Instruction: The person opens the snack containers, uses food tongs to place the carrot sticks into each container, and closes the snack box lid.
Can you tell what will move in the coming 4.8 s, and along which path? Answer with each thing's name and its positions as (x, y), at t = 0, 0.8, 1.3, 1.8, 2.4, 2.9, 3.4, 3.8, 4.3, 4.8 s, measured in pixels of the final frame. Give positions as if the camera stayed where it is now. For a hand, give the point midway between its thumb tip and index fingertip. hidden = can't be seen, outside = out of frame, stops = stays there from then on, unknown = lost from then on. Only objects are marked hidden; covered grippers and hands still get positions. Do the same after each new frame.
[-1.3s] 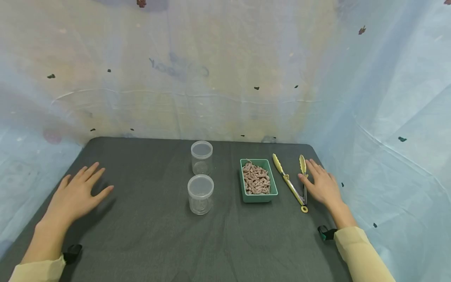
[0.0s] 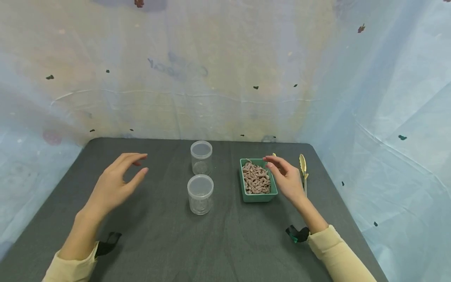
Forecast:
left hand: (143, 165) (183, 174) (196, 184) stops
right hand: (265, 162) (219, 182) (205, 193) (202, 195) stops

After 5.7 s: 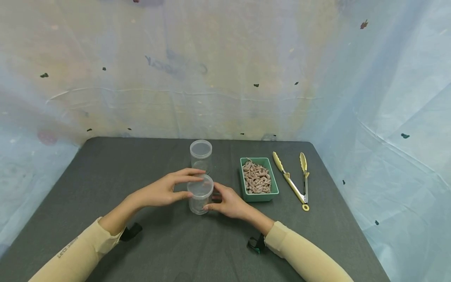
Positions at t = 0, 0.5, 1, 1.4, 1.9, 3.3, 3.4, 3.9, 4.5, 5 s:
clear round plastic lid: (200, 185) (200, 185) (200, 186) (200, 185) (200, 185) (200, 184) (200, 184) (200, 180) (170, 177) (163, 194)
left hand: (196, 189) (199, 187) (198, 188) (198, 190) (198, 190) (197, 189) (197, 189) (196, 185) (166, 180) (159, 195)

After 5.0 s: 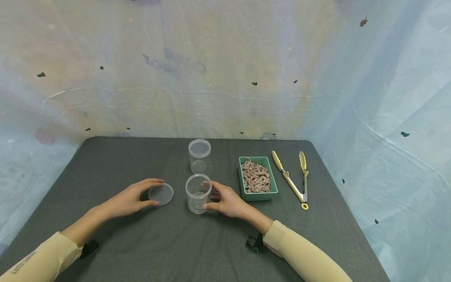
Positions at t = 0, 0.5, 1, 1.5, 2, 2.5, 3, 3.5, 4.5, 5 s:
yellow and steel food tongs: (295, 178) (295, 178) (295, 178) (295, 178) (296, 179) (296, 178) (298, 177) (304, 174) (296, 171) (287, 171)
left hand: (158, 195) (157, 196) (169, 178) (183, 178) (192, 188) stops
right hand: (200, 196) (200, 195) (224, 177) (295, 162) (301, 176) (297, 177) (300, 176) (302, 175) (297, 174) (286, 172)

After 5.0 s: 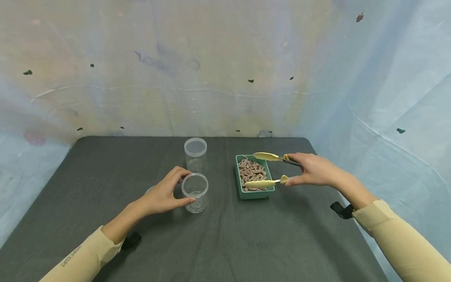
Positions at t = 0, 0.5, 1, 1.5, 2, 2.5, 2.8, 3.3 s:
small bunch of pinkish-brown food sticks: hidden hidden hidden hidden hidden (253, 169) (253, 163) (247, 159)

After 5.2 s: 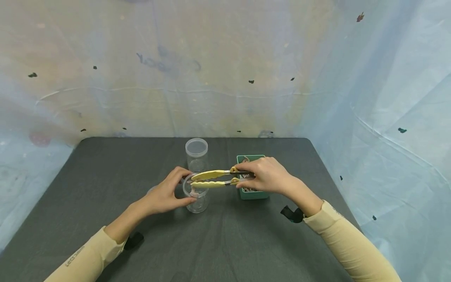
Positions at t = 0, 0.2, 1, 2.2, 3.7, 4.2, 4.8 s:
yellow and steel food tongs: (232, 177) (233, 177) (242, 179) (236, 180) (287, 167) stops
right hand: (232, 182) (234, 182) (245, 184) (237, 185) (285, 169) (285, 170) (288, 172)

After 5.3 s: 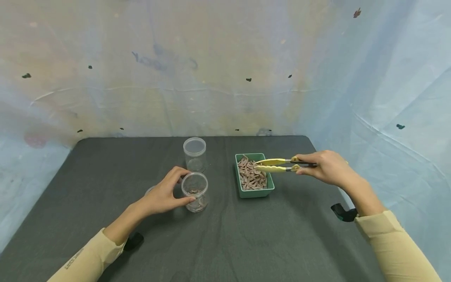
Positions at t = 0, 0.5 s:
yellow and steel food tongs: (293, 164) (280, 164)
small bunch of pinkish-brown food sticks: (259, 165) (242, 163)
right hand: (294, 167) (282, 167)

